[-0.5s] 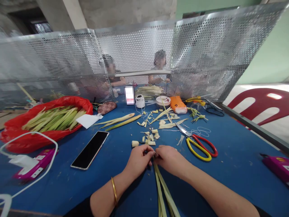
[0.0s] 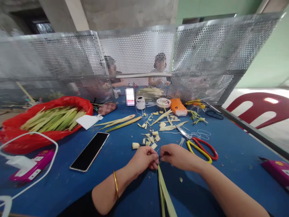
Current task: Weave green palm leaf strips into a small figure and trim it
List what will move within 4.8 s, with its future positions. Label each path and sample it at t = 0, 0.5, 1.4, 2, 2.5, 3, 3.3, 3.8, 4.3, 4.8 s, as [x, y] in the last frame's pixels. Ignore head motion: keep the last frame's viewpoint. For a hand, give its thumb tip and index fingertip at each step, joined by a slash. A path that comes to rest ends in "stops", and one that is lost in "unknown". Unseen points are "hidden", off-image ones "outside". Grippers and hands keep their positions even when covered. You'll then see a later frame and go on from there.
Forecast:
bunch of green palm leaf strips: [163, 185] [160, 186] [158, 187] [158, 192] [158, 193] [157, 193] [157, 193] [156, 193] [156, 193] [153, 193]
left hand: [159, 156]/[158, 157] [160, 164]/[162, 165] [163, 163]/[162, 166] [165, 165]/[163, 168] [165, 163]/[162, 167] [163, 159]/[162, 164] [161, 155]/[160, 160] [161, 158]/[158, 157] [157, 159]/[157, 158] [154, 155]/[157, 157]
right hand: [163, 159]/[164, 161] [156, 152]/[158, 150] [153, 148]/[157, 147] [152, 147]/[155, 146] [159, 157]/[161, 157] [158, 152]/[162, 157] [157, 154]/[162, 158] [159, 162]/[162, 163] [161, 153]/[156, 152] [159, 156]/[157, 153]

